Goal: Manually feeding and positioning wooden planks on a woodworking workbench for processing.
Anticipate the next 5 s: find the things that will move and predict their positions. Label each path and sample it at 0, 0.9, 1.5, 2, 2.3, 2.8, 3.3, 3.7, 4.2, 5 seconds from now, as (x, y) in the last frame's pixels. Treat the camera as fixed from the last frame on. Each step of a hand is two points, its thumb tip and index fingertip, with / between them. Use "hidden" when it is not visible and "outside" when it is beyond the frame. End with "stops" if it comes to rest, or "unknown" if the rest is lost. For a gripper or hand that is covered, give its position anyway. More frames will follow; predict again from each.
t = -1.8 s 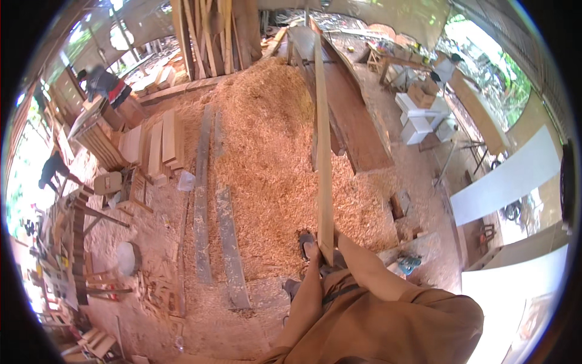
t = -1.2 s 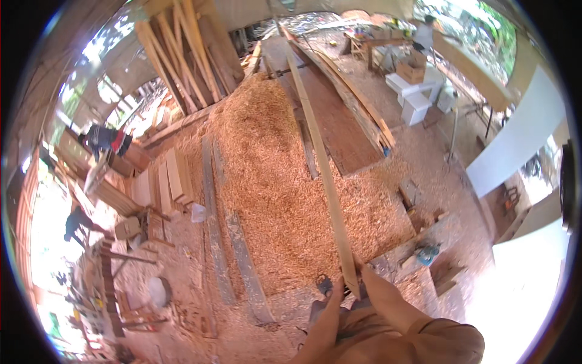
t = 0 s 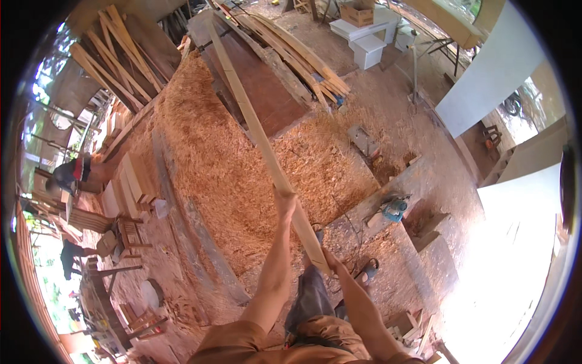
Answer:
long wooden plank: (257, 133) (317, 169) (333, 192) (314, 182) (315, 181) (308, 170) (296, 144) (280, 119) (266, 91) (252, 65)
left hand: (290, 193)/(269, 181) (379, 259)/(365, 249) (371, 255)/(367, 255) (328, 216)/(325, 218) (328, 206)/(319, 209) (319, 194)/(301, 191) (295, 156)/(284, 151) (280, 130)/(271, 124) (264, 93)/(256, 89) (260, 77)/(254, 71)
right hand: (317, 244)/(307, 250) (402, 289)/(398, 291) (420, 295)/(420, 296) (411, 306)/(402, 305) (413, 313)/(404, 313) (407, 309)/(397, 308) (394, 284)/(383, 284) (383, 260)/(372, 261) (367, 206)/(354, 209) (338, 153)/(332, 164)

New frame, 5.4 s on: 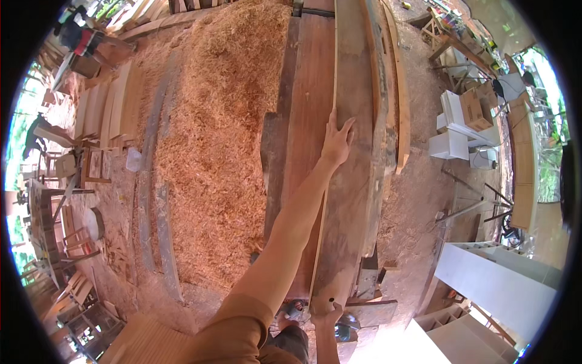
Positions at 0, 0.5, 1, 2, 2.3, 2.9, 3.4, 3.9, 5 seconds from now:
long wooden plank: (354, 114) (358, 81) (357, 58) (355, 21) (357, 25) (358, 26) (325, 23) (280, 9) (244, 36)
left hand: (351, 133)/(354, 119) (357, 65)/(358, 52) (364, 77)/(369, 70) (361, 28)/(365, 24) (368, 48)/(366, 36) (365, 53)/(364, 39) (291, 78)/(273, 65) (230, 69)/(233, 76) (185, 141)/(188, 125)
right hand: (336, 301)/(329, 295) (363, 232)/(354, 229) (357, 213)/(350, 212) (371, 120)/(367, 127) (372, 117)/(366, 128) (368, 139)/(361, 144) (297, 142)/(292, 143) (243, 109)/(258, 112) (193, 161)/(190, 163)

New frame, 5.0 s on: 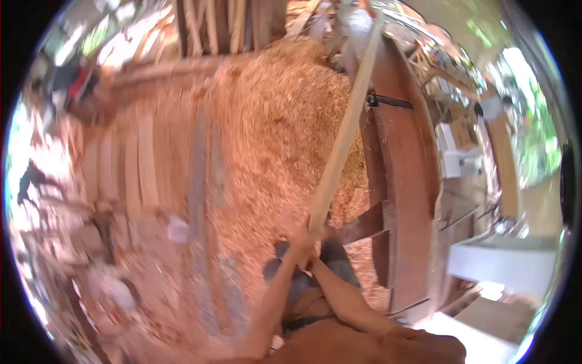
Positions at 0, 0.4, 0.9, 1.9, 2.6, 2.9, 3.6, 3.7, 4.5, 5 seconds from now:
long wooden plank: (348, 130) (347, 143) (359, 139) (362, 123) (365, 122) (366, 120) (360, 129) (355, 130) (354, 130) (360, 122)
left hand: (322, 232)/(312, 214) (332, 225)/(323, 213) (352, 237)/(335, 214) (330, 233)/(328, 230) (319, 231)/(311, 235) (317, 233)/(310, 236) (314, 227)/(314, 232) (314, 228)/(313, 233) (315, 228)/(316, 232) (320, 225)/(323, 231)
right hand: (303, 241)/(294, 242) (324, 241)/(310, 244) (326, 255)/(321, 247) (333, 245)/(345, 237) (322, 236)/(323, 233) (322, 237)/(323, 234) (317, 244)/(336, 244) (312, 243)/(334, 241) (311, 243)/(326, 234) (317, 238)/(337, 223)

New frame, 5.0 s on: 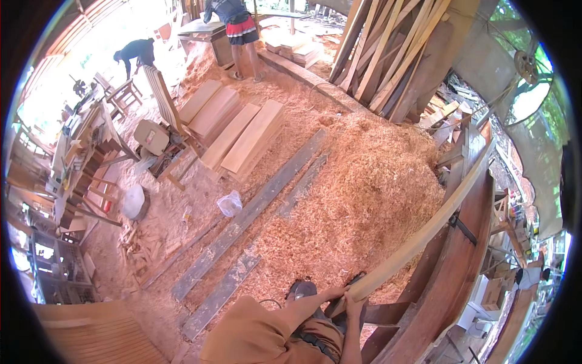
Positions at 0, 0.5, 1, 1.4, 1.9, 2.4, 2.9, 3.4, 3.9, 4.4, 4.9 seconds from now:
long wooden plank: (436, 226) (437, 223) (434, 222) (434, 221) (428, 231) (433, 225) (431, 223) (435, 275) (402, 332) (392, 359) outside
left hand: (350, 286)/(345, 292) (346, 287)/(342, 290) (345, 288)/(341, 290) (346, 289)/(344, 289) (359, 283)/(357, 279) (358, 303)/(363, 276) (361, 309)/(367, 285) (343, 329)/(351, 309) outside/(321, 351) outside/(321, 363) outside
right hand: (344, 293)/(366, 292) (344, 293)/(363, 292) (343, 291)/(363, 288) (344, 293)/(362, 288) (364, 295)/(360, 292) (356, 288)/(345, 284) (347, 294)/(336, 290) outside outside outside outside

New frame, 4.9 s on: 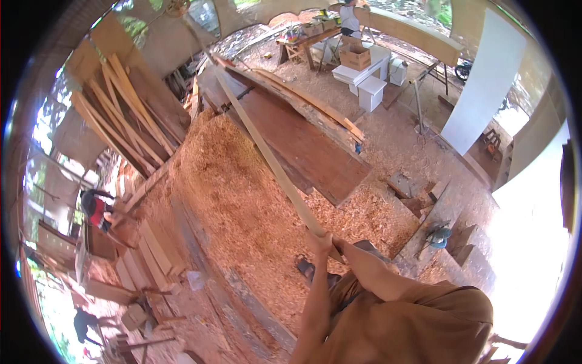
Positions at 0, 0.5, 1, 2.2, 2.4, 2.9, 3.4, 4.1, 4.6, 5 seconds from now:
long wooden plank: (268, 157) (286, 163) (288, 176) (332, 204) (348, 218) (401, 231) (417, 249) (388, 254) (389, 249) (350, 236)
left hand: (323, 236)/(302, 230) (356, 248)/(335, 243) (353, 249)/(331, 244) (405, 278)/(384, 278) (418, 282)/(396, 282) (451, 296)/(434, 298) (437, 278)/(427, 277) (414, 294)/(407, 296) (402, 264)/(383, 267) unknown
right hand: (337, 250)/(335, 258) (349, 250)/(343, 255) (352, 260)/(345, 265) (396, 285)/(388, 290) (404, 287)/(395, 291) (446, 308)/(439, 314) (482, 297)/(483, 299) (463, 322)/(457, 326) (468, 335)/(461, 339) (473, 332)/(466, 337)

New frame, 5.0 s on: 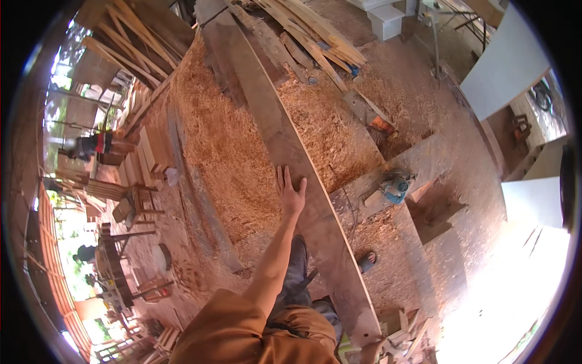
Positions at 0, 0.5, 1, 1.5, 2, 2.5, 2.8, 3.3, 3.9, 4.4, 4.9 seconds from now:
long wooden plank: (282, 146) (281, 120) (274, 81) (256, 44) (244, 35) (241, 29) (242, 22) (235, 18) (233, 13) (231, 13) (240, 27)
right hand: (386, 336)/(377, 336) (391, 311)/(380, 311) (393, 253)/(380, 257) (357, 168)/(355, 180) (328, 124)/(323, 135) (306, 88)/(304, 100) (301, 72)/(304, 90) (263, 41)/(269, 49) (261, 37)/(268, 48) (261, 38)/(269, 47) (247, 57)/(253, 67)

